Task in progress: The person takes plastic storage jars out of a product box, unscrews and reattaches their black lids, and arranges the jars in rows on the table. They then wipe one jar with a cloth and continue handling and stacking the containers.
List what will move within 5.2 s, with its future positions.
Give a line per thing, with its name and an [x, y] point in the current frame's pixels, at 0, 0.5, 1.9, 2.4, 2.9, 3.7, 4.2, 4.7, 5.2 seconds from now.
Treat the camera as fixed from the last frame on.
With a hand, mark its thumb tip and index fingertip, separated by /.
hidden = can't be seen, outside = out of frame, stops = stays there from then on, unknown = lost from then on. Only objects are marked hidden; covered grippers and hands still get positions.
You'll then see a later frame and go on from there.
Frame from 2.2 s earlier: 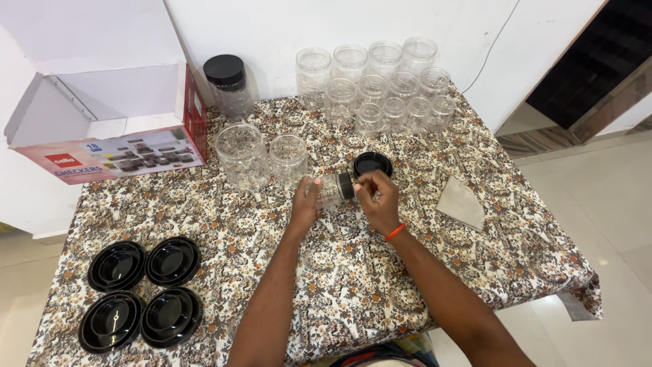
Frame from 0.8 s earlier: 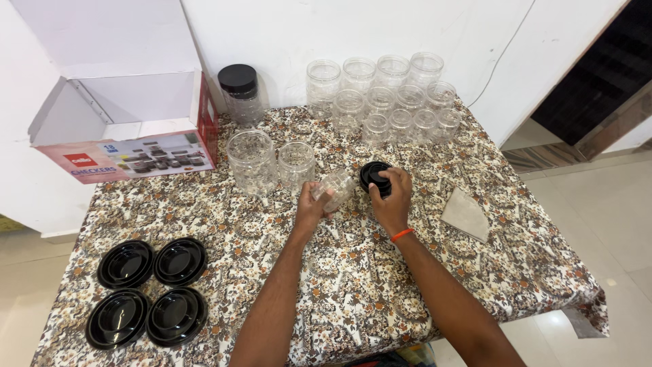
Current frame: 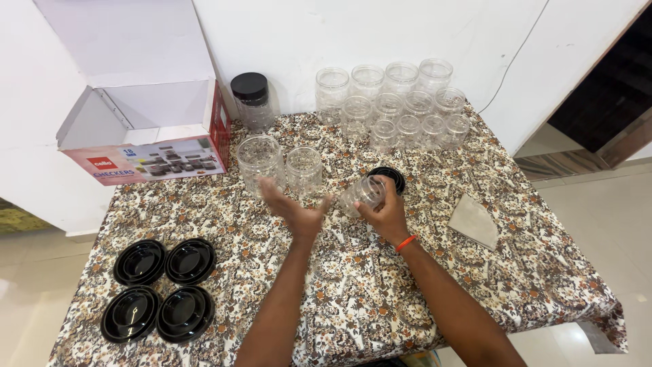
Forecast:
large clear jar: [255, 109] [255, 109] [255, 109] [255, 109] [251, 104] [270, 75] [384, 169] [337, 188] [341, 200]
large clear jar: [262, 165] [293, 126] [299, 90] stops
medium clear jar: [305, 170] [324, 145] [329, 116] stops
small clear jar: [363, 196] [359, 199] [359, 135] stops
large black lid: [250, 87] [250, 87] [250, 87] [250, 87] [250, 81] [260, 83] [385, 202] [371, 197] [375, 198]
left hand: [329, 196]/[269, 183] [333, 149]/[276, 141] [337, 145]/[301, 120] [333, 136]/[299, 116] [280, 101]/[261, 75] [284, 86]/[240, 65] [383, 205]/[345, 158] [331, 196]/[298, 165] [328, 209]/[317, 179]
right hand: [356, 203]/[372, 178] [349, 214]/[364, 180] [353, 148]/[366, 119] [348, 198]/[362, 171] [359, 210]/[363, 196] [359, 201]/[361, 189] [409, 171]/[389, 160] [384, 184]/[368, 182] [372, 197]/[369, 173]

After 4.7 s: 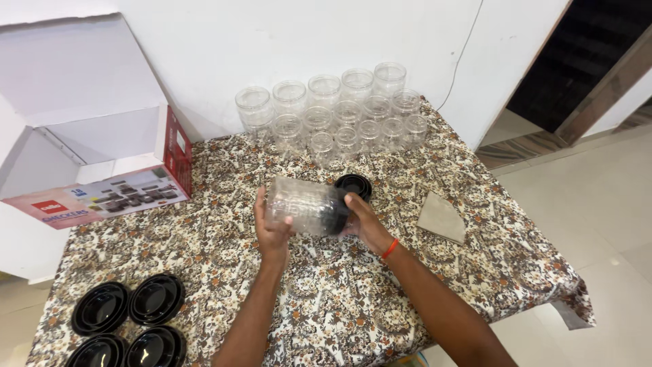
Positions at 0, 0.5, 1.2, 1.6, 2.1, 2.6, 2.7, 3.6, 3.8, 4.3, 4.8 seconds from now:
large clear jar: [303, 206] [307, 218] [298, 221] [282, 210] [294, 221] [265, 199] [265, 200] [295, 201] [296, 203] [247, 194] [230, 192]
medium clear jar: hidden hidden hidden hidden hidden [273, 192] [273, 194] [307, 209] [307, 211] [317, 206] [318, 206]
large black lid: [336, 211] [337, 213] [320, 219] [305, 198] [312, 220] [314, 216] [308, 214] hidden hidden [279, 232] [279, 232]
medium black lid: hidden hidden hidden hidden hidden [278, 185] [278, 186] [320, 216] [319, 217] [341, 208] [346, 204]
left hand: [293, 218]/[259, 188] [292, 231]/[280, 200] [275, 220]/[282, 197] [254, 212]/[264, 198] [270, 221]/[276, 196] [231, 213]/[249, 197] [231, 212]/[250, 196] [308, 231]/[289, 199] [311, 236]/[284, 192] [247, 204]/[244, 193] [214, 212]/[261, 200]
right hand: [346, 198]/[334, 196] [336, 212]/[332, 187] [328, 242]/[329, 205] [333, 220]/[342, 199] [324, 229]/[329, 193] [326, 231]/[335, 194] [321, 235]/[336, 193] [324, 227]/[323, 194] [323, 232]/[320, 195] [338, 212]/[335, 191] [337, 216]/[343, 188]

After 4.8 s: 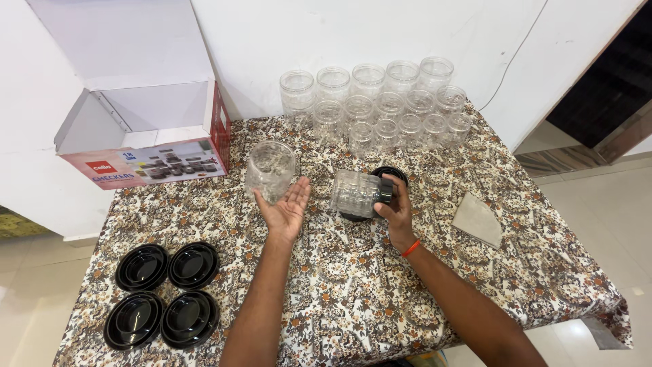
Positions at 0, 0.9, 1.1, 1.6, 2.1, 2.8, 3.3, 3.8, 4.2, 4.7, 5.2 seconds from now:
medium clear jar: [358, 194] [348, 202] [346, 203] [332, 200] [338, 203] [335, 200] [348, 195] [309, 185] [309, 172] stops
small clear jar: hidden hidden hidden hidden hidden hidden [354, 206] [353, 218] [356, 213] [342, 208] [334, 208]
medium black lid: [386, 195] [375, 201] [372, 202] [356, 197] [366, 202] [365, 204] [360, 202] [354, 200] stops
small black lid: hidden hidden hidden hidden hidden hidden [362, 231] [360, 232] [361, 226] [364, 208] [350, 207]
left hand: [253, 189]/[297, 182] [346, 219]/[331, 179] [343, 212]/[333, 184] [322, 196]/[316, 180] [319, 195]/[322, 185] [327, 199]/[317, 184] [352, 223]/[346, 204] [285, 186]/[327, 194] [289, 185]/[323, 193] [346, 208]/[342, 197] [325, 196]/[331, 201]
right hand: [377, 205]/[384, 179] [373, 202]/[371, 180] [370, 202]/[368, 181] [385, 212]/[385, 202] [364, 213]/[365, 188] [353, 223]/[368, 183] [351, 228]/[362, 181] [345, 247]/[354, 192] [344, 239]/[361, 194] [354, 215]/[358, 202] [368, 225]/[367, 224]

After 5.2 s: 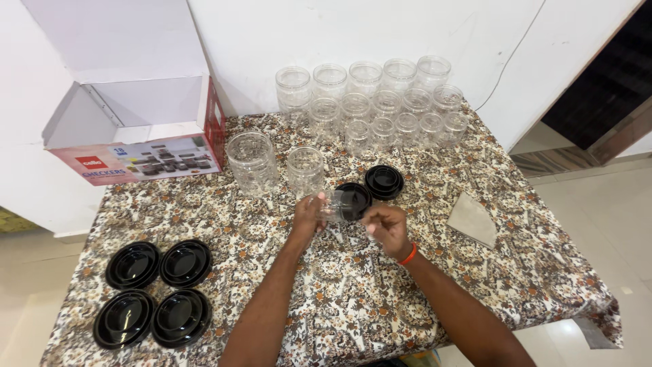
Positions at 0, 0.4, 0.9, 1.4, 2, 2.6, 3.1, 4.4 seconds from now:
large clear jar: [253, 163] [253, 163] [253, 163] [253, 163] [253, 163] [253, 163] [255, 163] [273, 121]
medium clear jar: [307, 170] [307, 170] [307, 170] [307, 170] [307, 170] [307, 170] [307, 164] [341, 131]
small clear jar: [331, 206] [333, 210] [333, 209] [333, 209] [321, 190] [306, 193] [292, 188] [332, 162]
left hand: [322, 194]/[327, 199] [331, 199]/[333, 200] [323, 193]/[331, 205] [322, 193]/[332, 206] [306, 184]/[318, 186] [323, 205]/[292, 186] [311, 196]/[237, 186] [341, 167]/[320, 140]
right hand: [365, 223]/[364, 223] [353, 220]/[352, 194] [356, 223]/[356, 197] [350, 220]/[352, 200] [354, 211]/[362, 202] [360, 207]/[363, 207] [357, 210]/[361, 211] [352, 218]/[354, 211]

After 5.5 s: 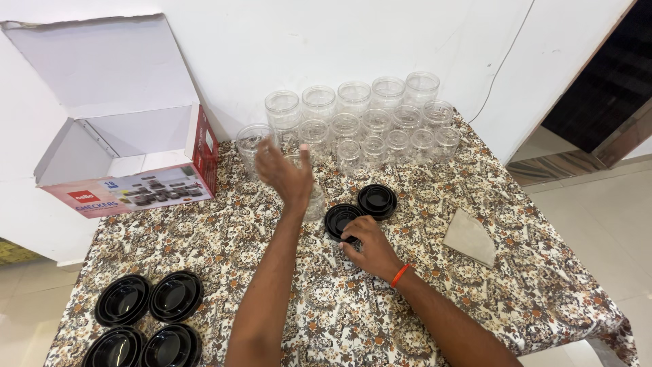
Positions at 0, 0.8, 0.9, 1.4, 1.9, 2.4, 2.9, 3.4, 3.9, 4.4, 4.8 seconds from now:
large clear jar: [257, 150] [257, 137] [258, 136] [249, 126] [247, 118] stops
medium clear jar: [315, 141] [315, 141] [315, 141] [315, 141] [315, 141] [315, 141] [280, 144] stops
small clear jar: [312, 202] [313, 168] [317, 163] [324, 159] stops
small black lid: [377, 201] [377, 201] [377, 201] [377, 201] [377, 201] [377, 201] [377, 201] [377, 202] [372, 203] [314, 222] [163, 317]
nested pair of black lids: [377, 202] [377, 202] [377, 202] [377, 202] [377, 202] [377, 202] [372, 200] [377, 203] [372, 204] [314, 223] [164, 317]
large black lid: [343, 222] [343, 222] [343, 222] [343, 222] [343, 222] [343, 222] [343, 222] [343, 222] [344, 224] [155, 284] [94, 312]
medium black lid: [343, 221] [343, 221] [343, 221] [343, 221] [343, 221] [343, 221] [343, 221] [343, 221] [344, 224] [155, 284] [93, 311]
small black lid: [343, 222] [343, 222] [343, 222] [343, 222] [343, 222] [343, 222] [343, 222] [343, 222] [344, 224] [155, 284] [93, 312]
left hand: [304, 146]/[266, 137] [264, 146]/[237, 147] [259, 143]/[234, 146] [255, 134]/[230, 138] [255, 137]/[230, 143] [257, 141]/[244, 148] [289, 169]/[273, 160] [295, 180]/[269, 162] [359, 247]/[337, 204] [184, 294]/[144, 262] [120, 323]/[84, 297]
right hand: [344, 245]/[346, 239] [308, 202]/[301, 183] [312, 197]/[306, 179] [315, 186]/[311, 182] [310, 187]/[307, 178] [318, 189]/[314, 190] [353, 201]/[352, 198] [378, 214]/[380, 197] [367, 223]/[378, 187] [310, 249]/[310, 223] [159, 366]/[150, 327]

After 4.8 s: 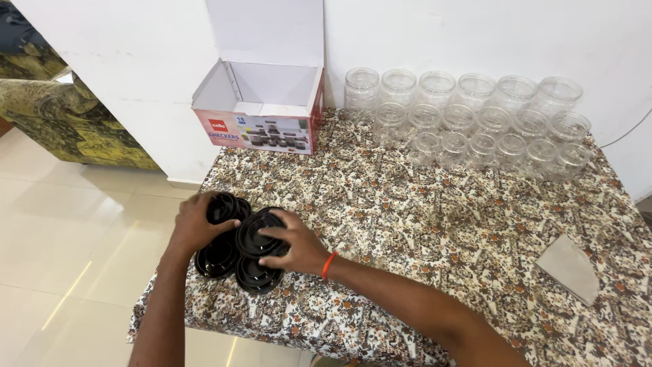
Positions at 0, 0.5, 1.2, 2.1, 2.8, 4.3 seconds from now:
large clear jar: [553, 98] [553, 98] [553, 98] [553, 98] [553, 94] [532, 94]
medium clear jar: [565, 131] [565, 131] [565, 131] [575, 139] [566, 131] [524, 130]
small clear jar: [569, 161] [569, 161] [569, 161] [569, 161] [573, 158] [528, 162]
nested pair of black lids: [263, 236] [255, 246] stops
left hand: [237, 226]/[216, 197] [247, 209]/[227, 188] [406, 175]/[392, 160] [446, 182]/[431, 197] stops
right hand: [263, 266]/[261, 236] [295, 263]/[291, 224] [538, 180]/[538, 176] [639, 125]/[584, 127] [612, 107]/[566, 111] [568, 109]/[543, 110]

